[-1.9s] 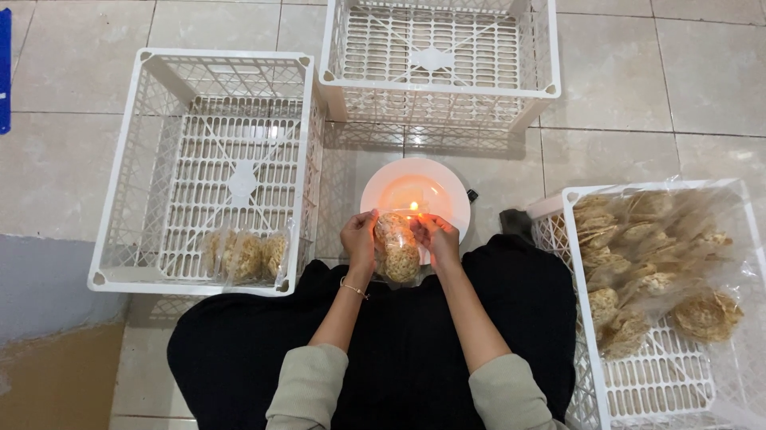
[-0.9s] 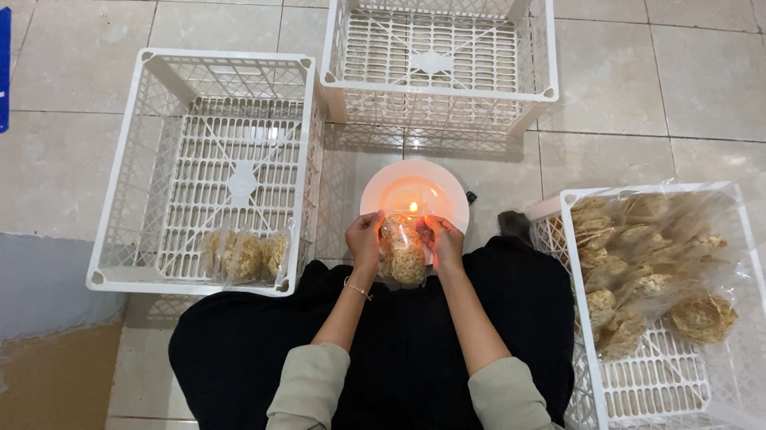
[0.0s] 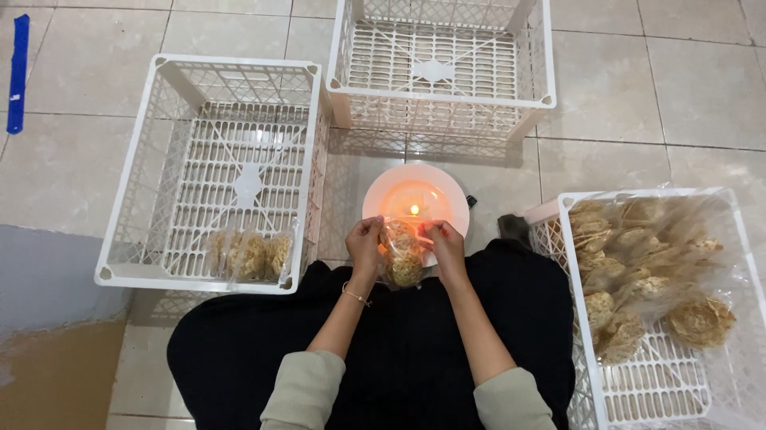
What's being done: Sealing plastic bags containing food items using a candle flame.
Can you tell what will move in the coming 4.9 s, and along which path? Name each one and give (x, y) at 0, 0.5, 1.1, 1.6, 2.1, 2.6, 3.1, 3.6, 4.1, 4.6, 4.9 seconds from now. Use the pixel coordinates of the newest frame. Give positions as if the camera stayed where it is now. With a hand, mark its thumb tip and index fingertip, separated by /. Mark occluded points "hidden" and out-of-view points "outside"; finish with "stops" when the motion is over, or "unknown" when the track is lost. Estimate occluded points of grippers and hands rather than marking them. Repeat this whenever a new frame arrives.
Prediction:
right hand: (425, 225)/(423, 227) (432, 227)/(436, 211) (435, 218)/(435, 213) (433, 224)/(446, 204) (429, 227)/(438, 205) (426, 225)/(434, 210) (423, 222)/(421, 227) (425, 218)/(421, 224) stops

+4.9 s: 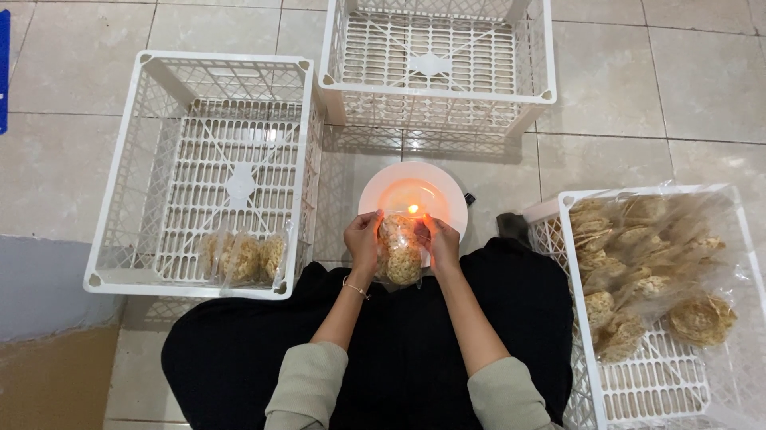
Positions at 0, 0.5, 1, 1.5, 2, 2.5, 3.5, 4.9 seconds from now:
left hand: (380, 210)/(380, 215) (383, 212)/(384, 218) (387, 214)/(387, 219) (389, 212)/(390, 218) (395, 213)/(395, 216) (397, 217)/(397, 220) stops
right hand: (425, 213)/(418, 220) (428, 214)/(420, 221) (432, 215)/(423, 222) (435, 215)/(425, 224) (442, 211)/(442, 207) (430, 226)/(438, 206) (422, 235)/(429, 209) (419, 231)/(424, 225)

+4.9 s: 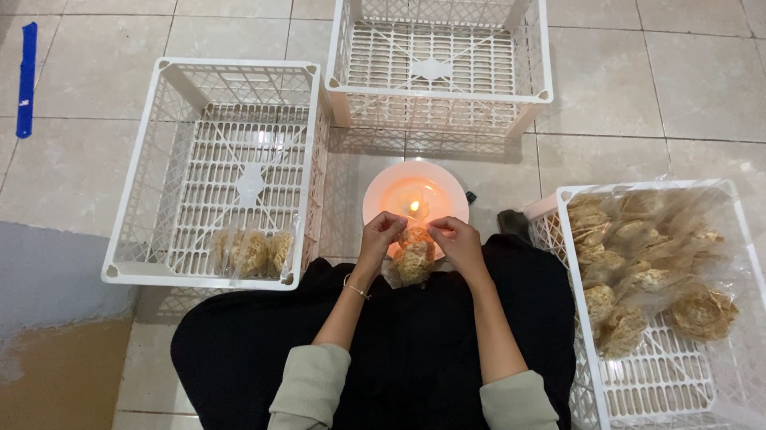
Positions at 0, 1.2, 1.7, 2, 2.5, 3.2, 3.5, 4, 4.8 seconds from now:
left hand: (406, 219)/(404, 223) (392, 211)/(392, 219) (395, 208)/(394, 214) (393, 209)/(392, 213) (397, 211)/(394, 216) (396, 210)/(396, 215) (397, 210)/(397, 216) (399, 210)/(398, 215) (403, 211)/(402, 215)
right hand: (424, 227)/(429, 222) (433, 220)/(427, 224) (433, 215)/(430, 219) (434, 214)/(430, 219) (436, 213)/(431, 219) (434, 211)/(430, 216) (435, 212)/(431, 217) (437, 212)/(433, 216) (442, 213)/(438, 218)

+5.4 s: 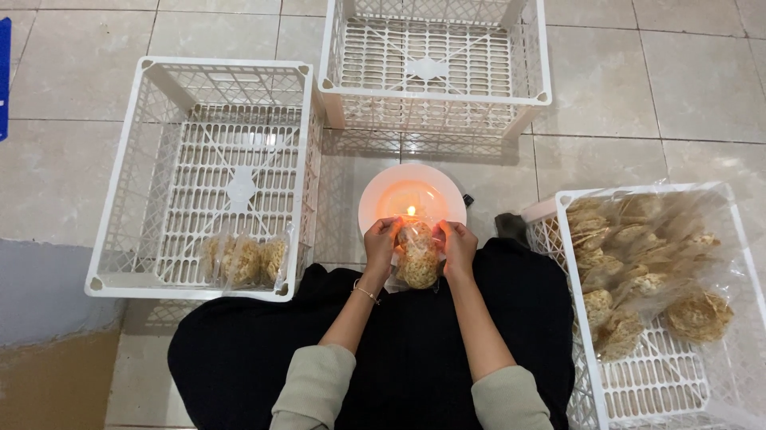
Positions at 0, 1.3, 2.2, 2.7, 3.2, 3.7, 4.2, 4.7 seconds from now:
left hand: (401, 219)/(399, 221) (412, 226)/(410, 229) (408, 225)/(406, 228) (406, 226)/(402, 228) (409, 230)/(404, 231) (412, 231)/(406, 231) (416, 232)/(411, 233) (418, 232)/(413, 233)
right hand: (441, 222)/(436, 229) (430, 231)/(433, 232) (443, 223)/(446, 229) (429, 234)/(429, 218) (433, 227)/(427, 228) (427, 233)/(424, 227) (430, 234)/(429, 225) (427, 238)/(433, 210)

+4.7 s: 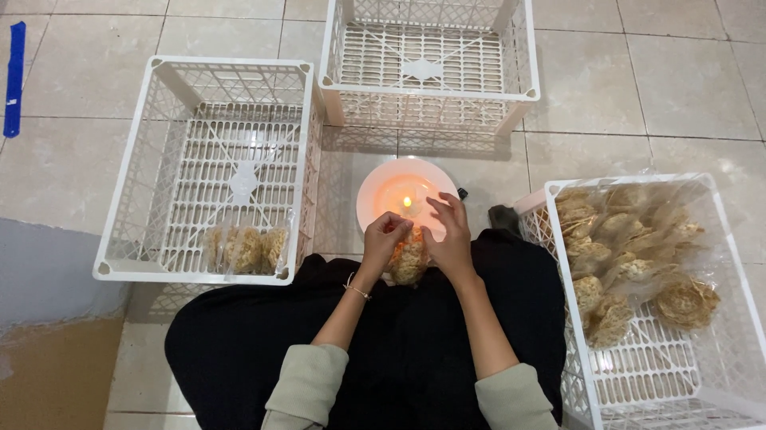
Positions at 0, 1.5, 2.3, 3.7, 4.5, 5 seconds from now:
left hand: (414, 221)/(410, 222) (403, 215)/(401, 217) (394, 212)/(394, 217) (402, 211)/(400, 215) (405, 216)/(407, 219) (412, 214)/(411, 220)
right hand: (423, 225)/(428, 197) (416, 221)/(418, 223) (424, 220)/(424, 222) (434, 216)/(435, 215) (443, 222)/(444, 219) (448, 220)/(449, 220)

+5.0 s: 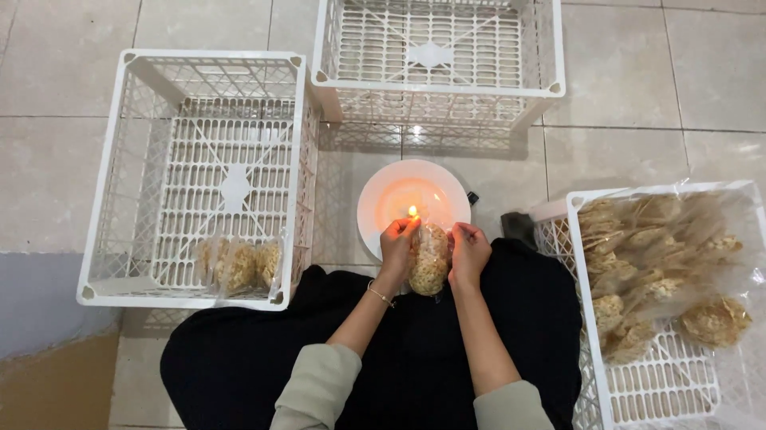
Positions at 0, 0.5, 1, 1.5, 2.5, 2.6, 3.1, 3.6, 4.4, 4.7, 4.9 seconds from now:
clear plastic bag of round crackers: (429, 259) (428, 259) (420, 258) (421, 264) (420, 274) (419, 277) (419, 277) (420, 276) (421, 282) stops
left hand: (417, 219)/(417, 224) (416, 218)/(415, 222) (404, 219)/(404, 223) (416, 227)/(415, 231) (421, 239)/(418, 241) (420, 239)/(418, 241) (422, 240)/(420, 240) (423, 240)/(421, 240) (427, 242)/(423, 242) stops
right hand: (456, 226)/(457, 225) (454, 223)/(453, 222) (443, 223)/(444, 222) (431, 233)/(433, 229) (441, 243)/(446, 226) (430, 246)/(438, 224) (425, 243)/(426, 231) (428, 242)/(439, 216) (434, 243)/(438, 219) (433, 246)/(432, 222) (433, 244)/(430, 223)

